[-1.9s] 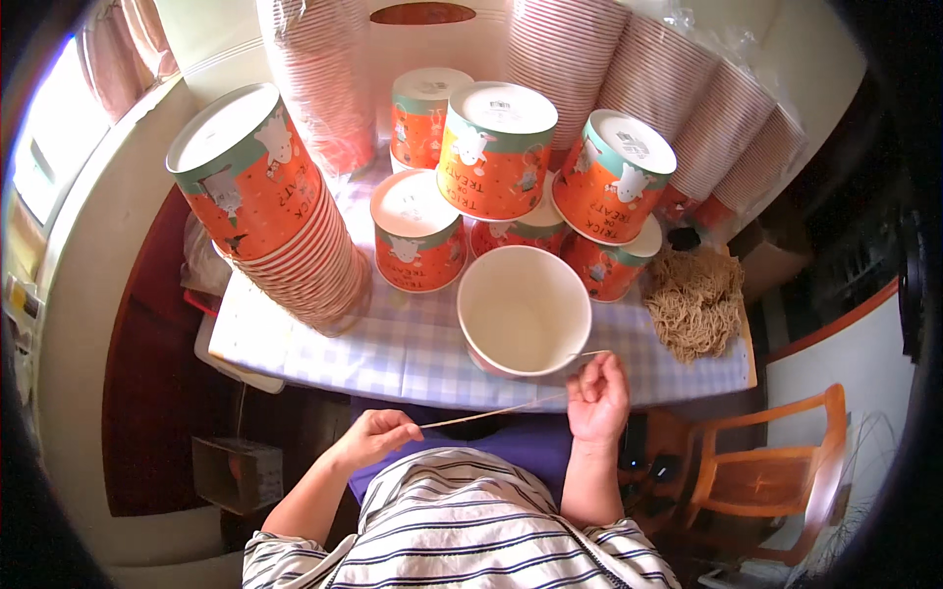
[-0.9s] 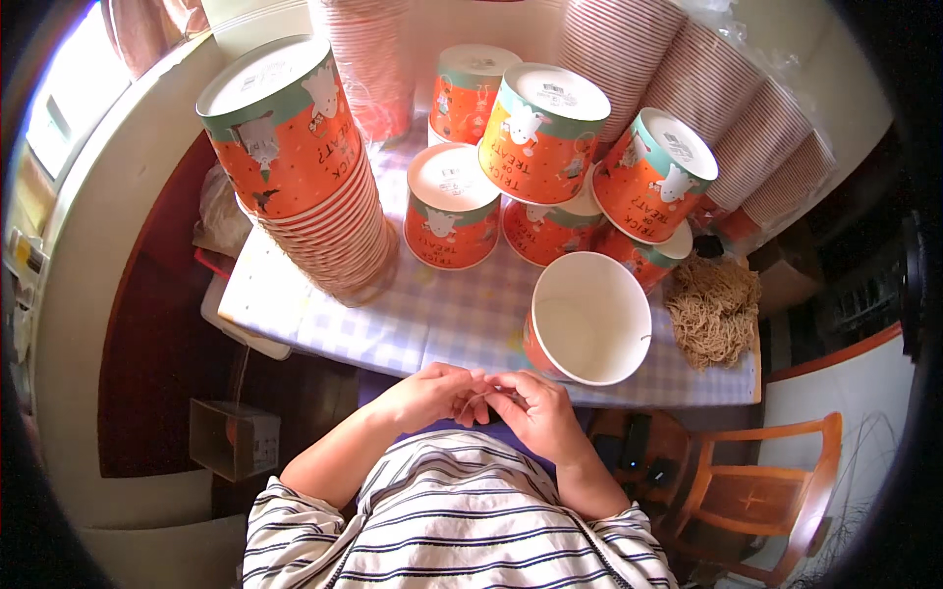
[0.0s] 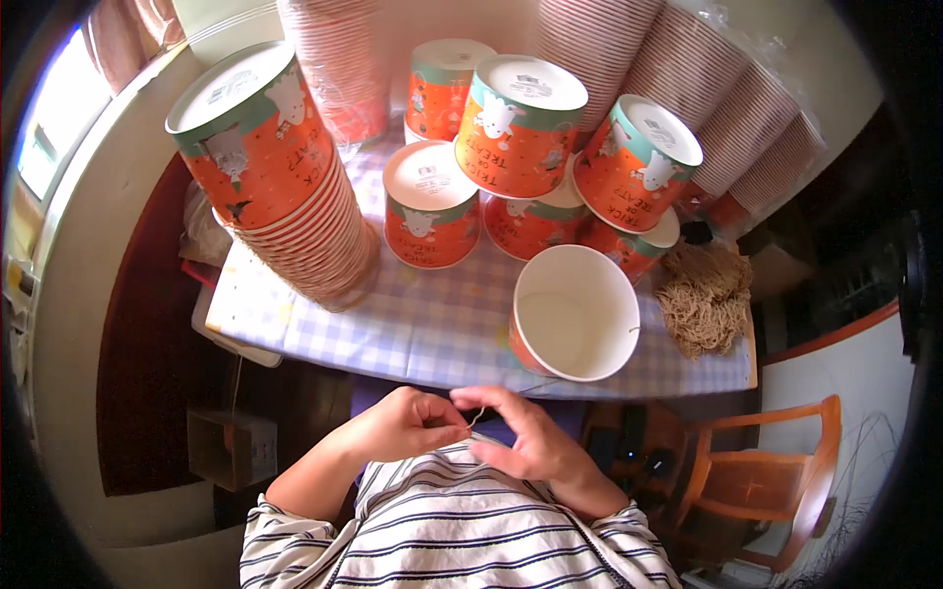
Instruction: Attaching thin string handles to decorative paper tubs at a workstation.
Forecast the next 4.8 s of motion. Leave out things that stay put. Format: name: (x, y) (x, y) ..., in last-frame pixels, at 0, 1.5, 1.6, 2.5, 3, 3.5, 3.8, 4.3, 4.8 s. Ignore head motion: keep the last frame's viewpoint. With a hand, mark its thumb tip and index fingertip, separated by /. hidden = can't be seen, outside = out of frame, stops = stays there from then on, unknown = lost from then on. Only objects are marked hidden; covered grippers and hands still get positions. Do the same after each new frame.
orange trick-or-treat paper tub: (573, 314) (575, 317) (573, 314) (571, 313) (571, 313) (568, 318) (554, 312) (558, 309) (569, 303)
thin twine string handle: (486, 408) (586, 367) (585, 369) (575, 366) (573, 366) (570, 375) (501, 369) (520, 362) (509, 348)
left hand: (462, 434)/(464, 431) (479, 286)/(482, 275) (480, 292)/(485, 281) (493, 294)/(499, 283) (494, 296)/(503, 284) (483, 316)/(484, 314) (478, 380)/(482, 378) (477, 377)/(485, 379) (495, 358)/(504, 354)
right hand: (473, 443)/(464, 397) (544, 295)/(544, 292) (538, 298)/(539, 292) unknown

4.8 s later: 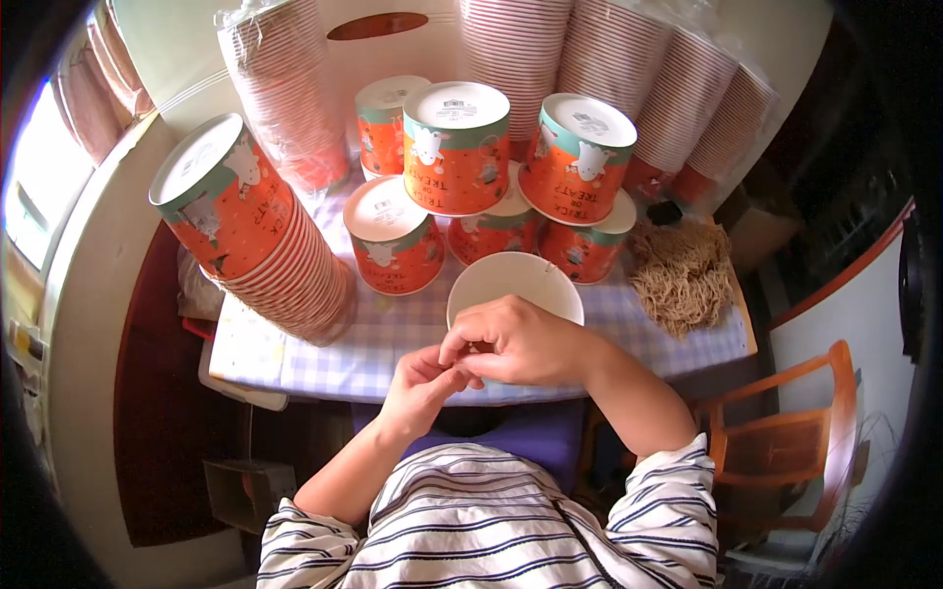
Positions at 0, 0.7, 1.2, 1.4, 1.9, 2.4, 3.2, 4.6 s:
thin twine string handle: (471, 353) (497, 337) (476, 367) (481, 366) (478, 362) (484, 345) stops
left hand: (462, 365)/(473, 361) (458, 379)/(462, 373) (459, 392)/(456, 386) stops
right hand: (469, 363)/(454, 361) (497, 373)/(495, 362) (483, 400)/(485, 393) (485, 403)/(489, 397) (479, 389)/(478, 379) (481, 385)/(470, 378) (478, 391)/(482, 378) (478, 383)/(470, 381)

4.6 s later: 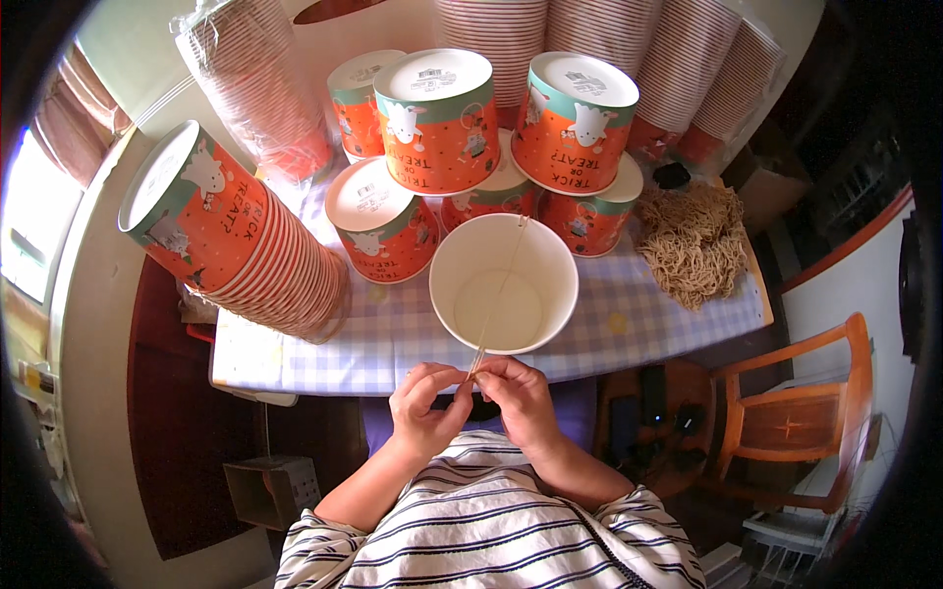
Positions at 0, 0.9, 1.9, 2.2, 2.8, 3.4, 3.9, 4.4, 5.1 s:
orange trick-or-treat paper tub: (504, 284) (505, 283) (506, 280) (506, 279) (507, 279) (508, 279) (508, 279) (507, 279) (483, 275)
thin twine string handle: (486, 328) (480, 323) (480, 323) (480, 324) (481, 323) (479, 323) (471, 325) (477, 334) (451, 335)
left hand: (462, 385)/(460, 377) (455, 372)/(457, 372) (468, 368)/(464, 367) (466, 366)/(464, 366) (465, 360)/(464, 357) (462, 362)/(461, 362) (457, 370)/(452, 369) (459, 386)/(453, 390) (439, 382)/(431, 373)
right hand: (481, 374)/(473, 372) (483, 368)/(474, 364) (480, 371)/(482, 370) (481, 371)/(483, 371) (485, 370)/(485, 368) (489, 365)/(491, 366) (488, 367)/(486, 364) (470, 380)/(467, 377) (507, 347)/(496, 347)

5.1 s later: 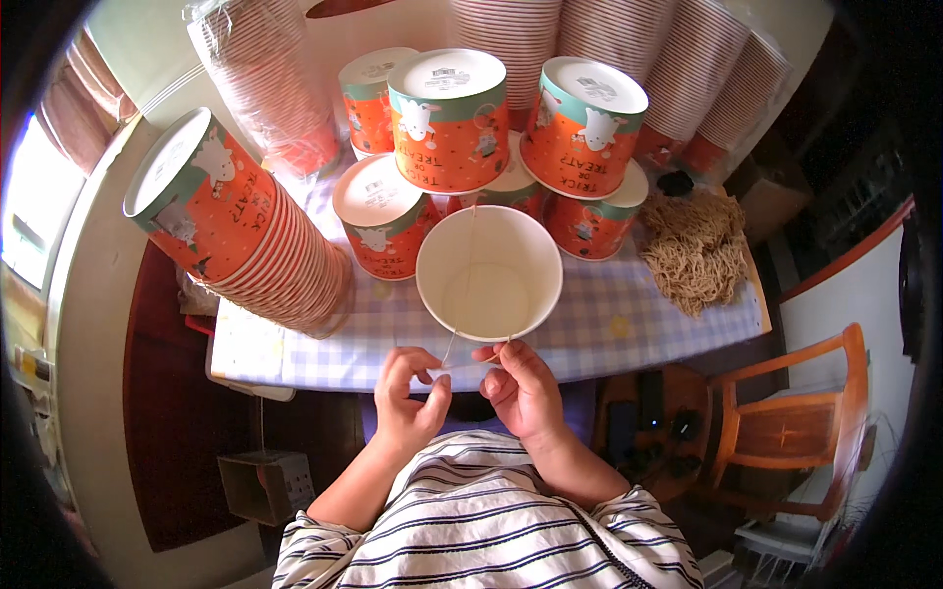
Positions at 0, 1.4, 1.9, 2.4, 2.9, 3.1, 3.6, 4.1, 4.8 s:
thin twine string handle: (455, 333) (475, 277) stops
left hand: (443, 379)/(435, 370) (492, 355)/(514, 321) (497, 356)/(529, 316) (495, 354)/(526, 318) (496, 352)/(528, 319) (497, 353)/(529, 320) (503, 357)/(531, 320) (497, 351)/(529, 322) (491, 347)/(520, 318)
right hand: (511, 347)/(500, 346) (501, 355)/(492, 354) (501, 359)/(494, 359) (496, 362)/(491, 361) (505, 356)/(496, 356) (503, 360)/(496, 358) (502, 358)/(495, 357) (503, 355)/(494, 356) (506, 351)/(494, 354)

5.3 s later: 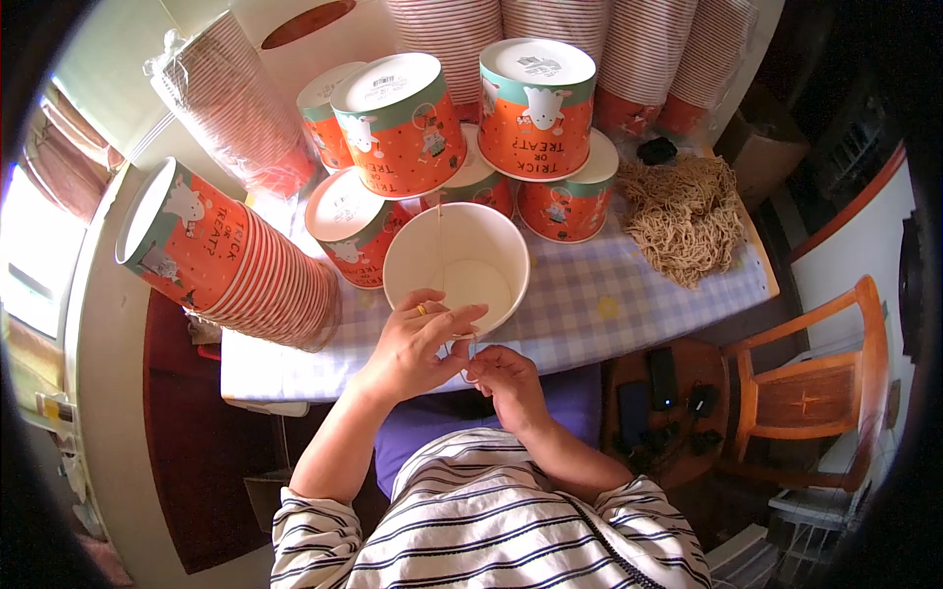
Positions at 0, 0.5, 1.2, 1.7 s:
right hand: (473, 365)/(468, 363) (486, 357)/(476, 358) (485, 350)/(475, 351) (477, 357)/(471, 356)

